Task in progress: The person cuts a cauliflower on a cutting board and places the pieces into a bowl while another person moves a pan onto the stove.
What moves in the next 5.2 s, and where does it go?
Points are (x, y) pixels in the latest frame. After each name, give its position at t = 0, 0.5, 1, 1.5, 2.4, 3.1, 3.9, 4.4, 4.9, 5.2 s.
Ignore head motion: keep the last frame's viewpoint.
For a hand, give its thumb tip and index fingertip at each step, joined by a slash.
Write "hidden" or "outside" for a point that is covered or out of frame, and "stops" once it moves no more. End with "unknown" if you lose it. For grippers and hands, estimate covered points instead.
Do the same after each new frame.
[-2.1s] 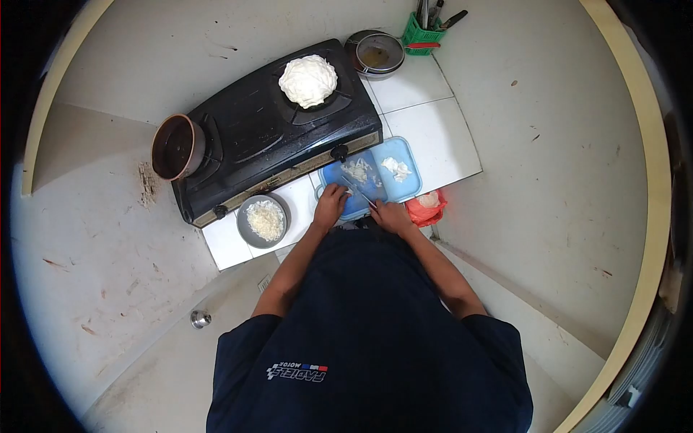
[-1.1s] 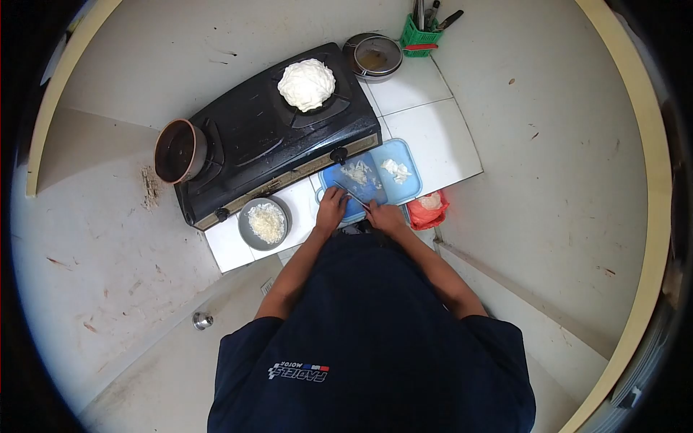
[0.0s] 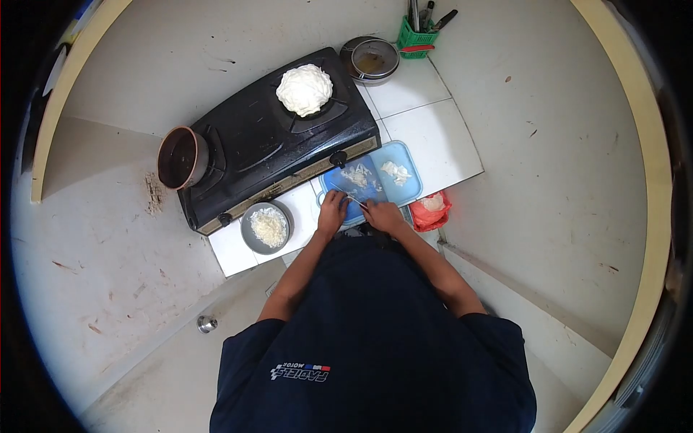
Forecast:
kitchen knife: (357, 201) (359, 202) (365, 205) (361, 203) (368, 205) (382, 204) (375, 198) (367, 201) (365, 196) (368, 190)
small cauliflower stem piece: (349, 197) (349, 197) (349, 196) (349, 197) (349, 198) (347, 195) (346, 193) (332, 189) (333, 187) (345, 191)
left hand: (348, 201)/(346, 196) (348, 201)/(345, 196) (349, 201)/(345, 196) (348, 201)/(344, 197) (348, 201)/(345, 196) (354, 209)/(362, 185) (347, 198)/(346, 191) (334, 192)/(331, 187) (335, 191)/(331, 186) (347, 195)/(346, 188)
right hand: (362, 211)/(372, 206) (364, 212)/(374, 208) (372, 216)/(381, 212) (366, 212)/(374, 208) (376, 218)/(384, 212) (394, 217)/(397, 210) (383, 213)/(389, 210) (377, 213)/(382, 210) (373, 208)/(379, 207) (376, 203)/(380, 201)

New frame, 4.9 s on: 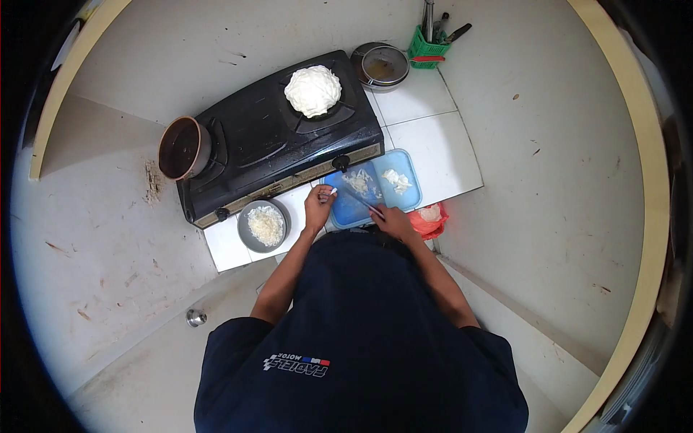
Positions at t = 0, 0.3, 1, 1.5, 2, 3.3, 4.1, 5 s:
small cauliflower stem piece: (334, 191) (345, 196) stops
left hand: (335, 195)/(331, 190) (346, 199)/(347, 192) stops

